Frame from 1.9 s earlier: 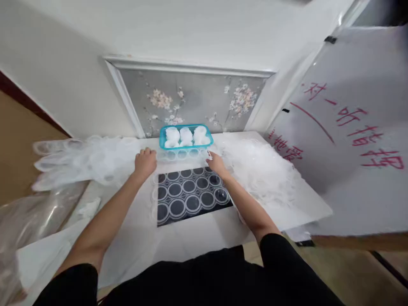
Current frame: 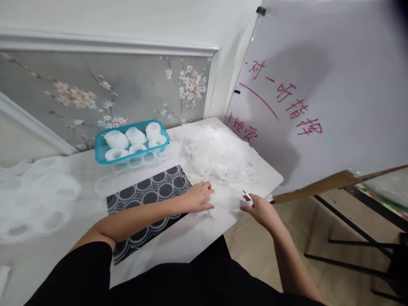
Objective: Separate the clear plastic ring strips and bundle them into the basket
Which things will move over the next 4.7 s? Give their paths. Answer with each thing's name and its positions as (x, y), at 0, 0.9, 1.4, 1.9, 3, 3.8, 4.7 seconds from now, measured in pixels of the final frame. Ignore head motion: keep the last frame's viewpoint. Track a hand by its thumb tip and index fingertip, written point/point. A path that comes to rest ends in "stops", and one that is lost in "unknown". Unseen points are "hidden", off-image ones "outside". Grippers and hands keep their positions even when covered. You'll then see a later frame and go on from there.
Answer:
white tweezers: (247, 200) (253, 218) (236, 200) (244, 214) (203, 202) (235, 168) (146, 215)
left hand: (213, 206)/(213, 193) (220, 207)/(218, 206) (195, 155)/(195, 157) (223, 150)/(241, 145) (153, 195)/(157, 189) (113, 261)/(118, 253) (120, 279)/(123, 267)
right hand: (241, 206)/(243, 200) (246, 196)/(256, 179) (220, 191)/(215, 189) (244, 199)/(227, 192) (195, 191)/(194, 190) (227, 160)/(236, 162) (122, 235)/(126, 234)

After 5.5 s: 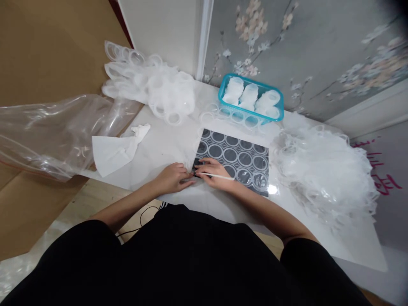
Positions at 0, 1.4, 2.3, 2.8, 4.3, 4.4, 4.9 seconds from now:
white tweezers: (215, 176) (218, 152) (235, 153) (273, 143) (268, 163) (267, 163) (265, 168)
left hand: (195, 182)/(193, 178) (198, 165)/(197, 158) (208, 169)/(210, 160) (209, 170)/(207, 161) (238, 179)/(241, 166) stops
right hand: (198, 174)/(194, 176) (202, 155)/(200, 154) (218, 155)/(214, 156) (256, 135)/(251, 135) (249, 162)/(245, 163) stops

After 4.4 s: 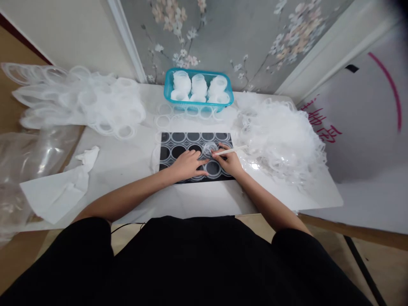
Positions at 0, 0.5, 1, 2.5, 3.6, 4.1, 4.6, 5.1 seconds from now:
white tweezers: (229, 150) (229, 155) (227, 151) (336, 107) (249, 191) (194, 176) (196, 168) (189, 182)
left hand: (208, 174)/(208, 161) (207, 175)/(208, 161) (208, 175)/(208, 161) (229, 173)/(233, 149) (170, 215)/(183, 210) (175, 219)/(175, 194) (179, 223)/(177, 193) (178, 224)/(178, 191)
right hand: (214, 155)/(211, 156) (213, 156)/(210, 157) (213, 154)/(211, 155) (311, 109)/(309, 110) (226, 180)/(222, 175) (176, 183)/(173, 183) (179, 177)/(177, 179) (180, 182)/(175, 182)

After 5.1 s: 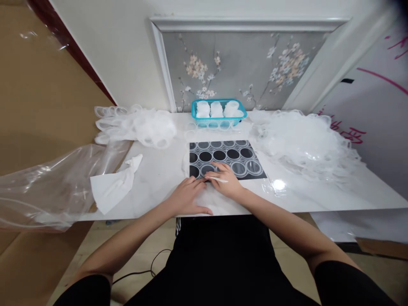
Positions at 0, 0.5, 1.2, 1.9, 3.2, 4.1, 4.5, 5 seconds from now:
white tweezers: (217, 178) (244, 159) (243, 174) (246, 173) (254, 164) (252, 167) (281, 165) (271, 166)
left hand: (212, 217)/(208, 188) (214, 207)/(210, 187) (225, 204)/(222, 185) (226, 201)/(221, 184) (243, 192)/(232, 180) (242, 197)/(230, 184) (244, 188)/(237, 181) (254, 190)/(246, 179)
right hand: (209, 178)/(205, 180) (229, 163)/(227, 165) (227, 175)/(223, 174) (227, 174)/(223, 174) (240, 169)/(236, 170) (244, 162)/(239, 161) (260, 164)/(255, 164) (255, 169)/(251, 169)

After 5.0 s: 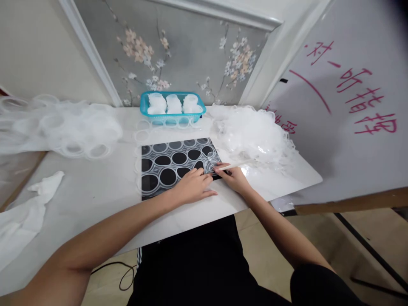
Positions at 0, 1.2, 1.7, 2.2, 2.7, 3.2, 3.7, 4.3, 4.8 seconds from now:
white tweezers: (231, 167) (236, 149) (248, 150) (285, 155) (257, 155) (231, 165) (184, 153) (155, 156) (187, 119)
left hand: (217, 195)/(209, 182) (186, 205)/(186, 196) (161, 194)/(164, 189) (162, 195)/(164, 192) (161, 191)/(158, 188) (147, 210)/(142, 211) (142, 191)/(144, 177) (142, 195)/(146, 180) (141, 195)/(143, 185)
right hand: (217, 171)/(213, 171) (220, 154)/(217, 156) (233, 149)/(228, 149) (264, 144)/(260, 146) (235, 151)/(230, 152) (215, 164)/(209, 165) (168, 166)/(166, 165) (142, 169)/(145, 172) (167, 127)/(163, 130)

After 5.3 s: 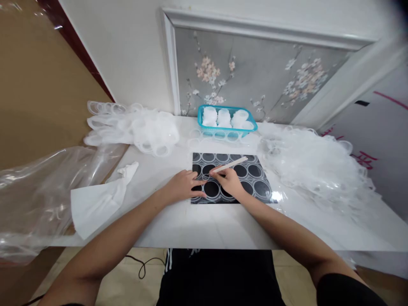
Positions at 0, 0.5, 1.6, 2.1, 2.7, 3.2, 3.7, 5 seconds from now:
white tweezers: (229, 165) (227, 171) (240, 144) (248, 167) (245, 173) (277, 161) (256, 172) (269, 170)
left hand: (205, 198)/(206, 184) (205, 196)/(205, 184) (208, 201)/(205, 185) (226, 184)/(218, 182) (222, 191)/(220, 182) (228, 190)/(220, 186) (238, 190)/(235, 181) (254, 185)/(248, 178)
right hand: (210, 173)/(210, 175) (210, 176)/(208, 178) (236, 144)/(230, 145) (230, 171)/(228, 174) (228, 177)/(225, 178) (257, 156)/(252, 158) (243, 174)/(241, 175) (258, 172)/(254, 173)

